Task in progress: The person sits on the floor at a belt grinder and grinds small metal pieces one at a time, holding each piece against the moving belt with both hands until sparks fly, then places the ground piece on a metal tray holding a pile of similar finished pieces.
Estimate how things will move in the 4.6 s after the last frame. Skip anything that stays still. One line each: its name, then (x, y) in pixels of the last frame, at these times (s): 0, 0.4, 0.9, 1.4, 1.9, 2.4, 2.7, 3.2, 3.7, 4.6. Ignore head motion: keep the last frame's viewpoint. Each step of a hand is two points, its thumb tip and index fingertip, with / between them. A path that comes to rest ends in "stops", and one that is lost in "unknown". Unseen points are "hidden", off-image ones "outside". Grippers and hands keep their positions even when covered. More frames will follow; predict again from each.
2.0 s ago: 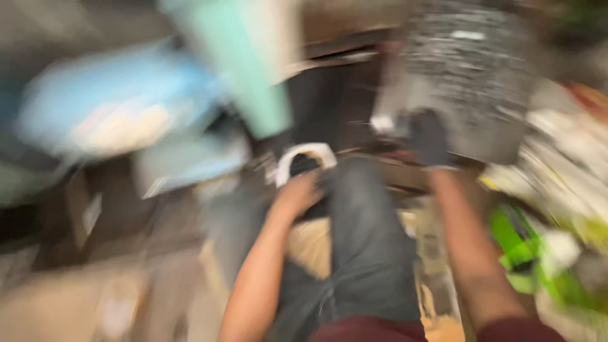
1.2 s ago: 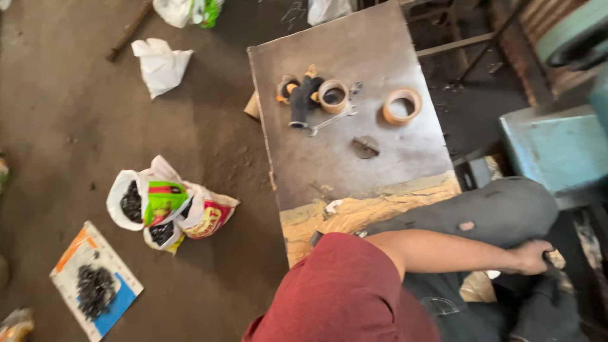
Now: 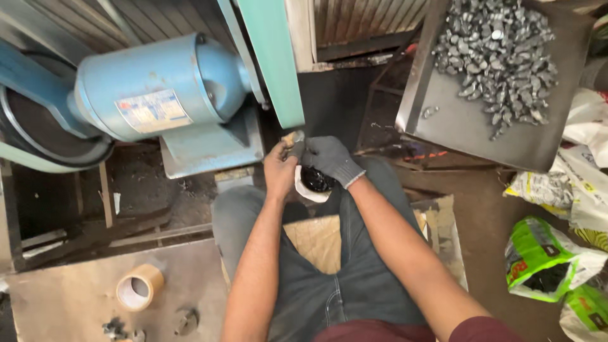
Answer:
left hand: (294, 155)/(294, 141) (294, 156)/(292, 151) (290, 149)/(296, 136) (287, 155)/(285, 146) (291, 150)/(290, 139) (291, 149)/(297, 136) (284, 147)/(298, 136) (319, 179)/(316, 165) (313, 174)/(313, 158) (285, 155)/(290, 144)
right hand: (299, 153)/(303, 144) (310, 147)/(307, 139) (313, 139)/(310, 130) (302, 151)/(303, 146) (303, 143)/(302, 137) (311, 128)/(310, 124) (310, 118)/(307, 115) (432, 116)/(432, 106) (401, 119)/(405, 101) (294, 148)/(295, 153)

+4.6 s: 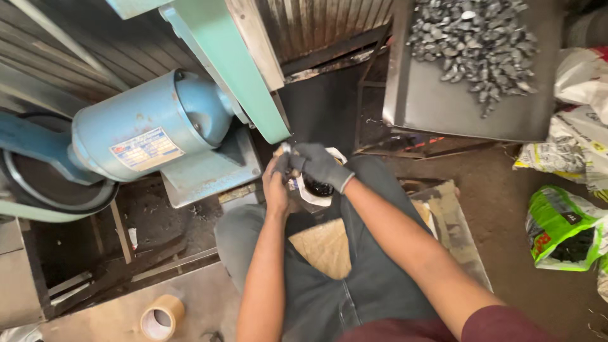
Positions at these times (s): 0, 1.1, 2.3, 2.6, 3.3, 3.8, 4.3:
small metal piece: (286, 148) (296, 142) (293, 142) (302, 155) hidden hidden hidden
left hand: (282, 166)/(286, 155) (283, 159)/(294, 144) (285, 163)/(281, 152) (286, 165)/(288, 155) (286, 173)/(291, 163) (322, 188)/(321, 171) (291, 179)/(285, 165)
right hand: (289, 159)/(291, 163) (300, 131)/(297, 132) (295, 153)/(294, 146) (303, 156)/(302, 143) (326, 124)/(327, 117) (436, 72)/(442, 69) (309, 189)/(305, 185)

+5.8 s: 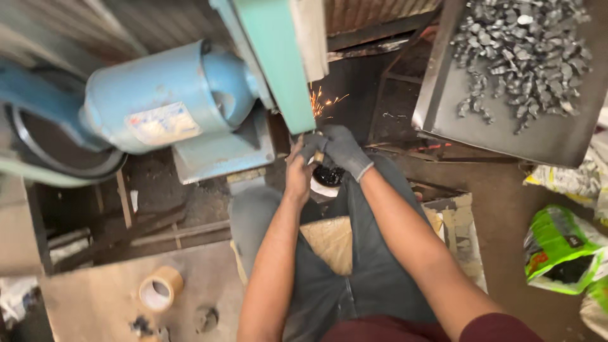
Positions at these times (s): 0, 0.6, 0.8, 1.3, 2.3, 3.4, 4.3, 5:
small metal piece: (315, 133) (321, 150) (315, 129) (314, 145) (315, 136) hidden hidden hidden
small metal piece: hidden hidden hidden hidden hidden hidden (310, 160) (307, 144)
left hand: (306, 151)/(310, 136) (306, 154)/(306, 153) (303, 149)/(309, 133) (309, 153)/(306, 143) (300, 148)/(297, 135) (327, 177)/(326, 163) (309, 165)/(305, 146) (296, 152)/(297, 144)
right hand: (310, 136)/(310, 136) (323, 151)/(318, 142) (324, 129)/(319, 129) (321, 157)/(319, 138) (317, 143)/(317, 128) (462, 77)/(490, 69) (324, 171)/(329, 161) (309, 153)/(311, 150)

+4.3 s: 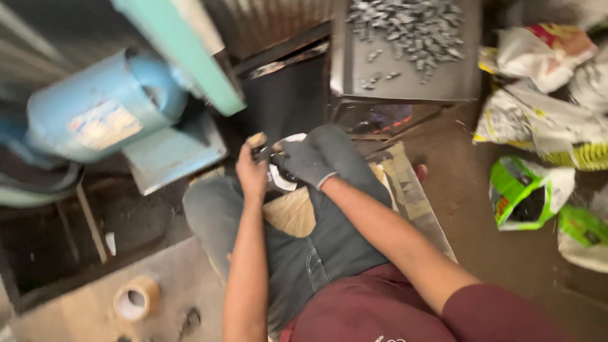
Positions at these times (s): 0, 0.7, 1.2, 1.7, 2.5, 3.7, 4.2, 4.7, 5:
small metal piece: (260, 152) (255, 138) (255, 131) (260, 125) (258, 140) (260, 123) hidden hidden hidden
left hand: (262, 158)/(253, 140) (247, 148)/(248, 142) (254, 153)/(251, 141) (254, 145)/(258, 138) (252, 152)/(250, 144) (250, 138)/(261, 128) (259, 158)/(260, 151) (292, 104)/(298, 94) (248, 126)/(244, 125)
right hand: (274, 157)/(278, 149) (256, 144)/(258, 142) (258, 147)/(262, 137) (266, 122)/(263, 124) (264, 145)/(264, 139) (261, 112)/(260, 113) (319, 88)/(322, 81) (302, 51)/(309, 37) (259, 138)/(254, 124)

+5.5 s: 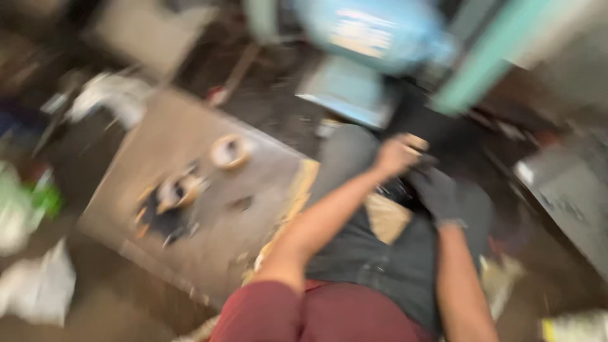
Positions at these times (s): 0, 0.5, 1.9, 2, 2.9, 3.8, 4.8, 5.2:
small metal piece: (417, 138) (413, 137) (423, 152) (422, 151) (414, 148) (426, 142) hidden hidden
left hand: (422, 156)/(427, 142) (394, 150)/(403, 143) (405, 148)/(402, 152) (404, 144)/(405, 146) (398, 150)/(401, 142) (410, 140)/(410, 140) (407, 174)/(409, 166) (425, 177)/(436, 173)
right hand: (415, 173)/(417, 169) (414, 145)/(410, 154) (430, 152)/(431, 144) (433, 145)/(430, 142) (420, 154)/(419, 153) (429, 144)/(434, 134) (566, 210)/(568, 188) (553, 173)/(566, 161)

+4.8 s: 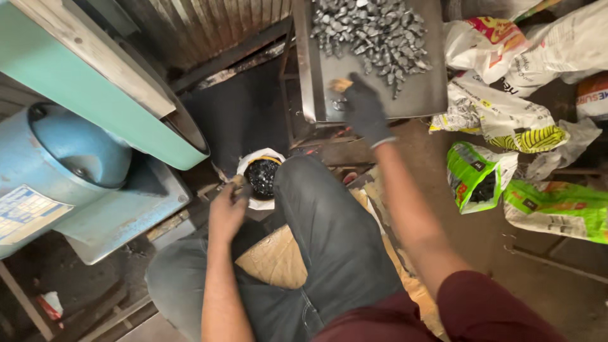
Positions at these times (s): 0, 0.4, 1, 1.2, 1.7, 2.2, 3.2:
small metal piece: hidden hidden (228, 178) (212, 177) (217, 158) (222, 158) (218, 153)
left hand: (245, 192)/(240, 181) (258, 178)/(260, 163) (221, 192)/(200, 174) (211, 190)/(195, 173) (210, 180)/(213, 163) (220, 183)/(218, 165) (206, 176)/(216, 153)
right hand: (346, 100)/(330, 87) (311, 90)/(307, 73) (236, 197)/(232, 186) (229, 199)/(226, 192) (216, 163)/(216, 165) (223, 163)/(231, 170) (220, 137)/(218, 142)

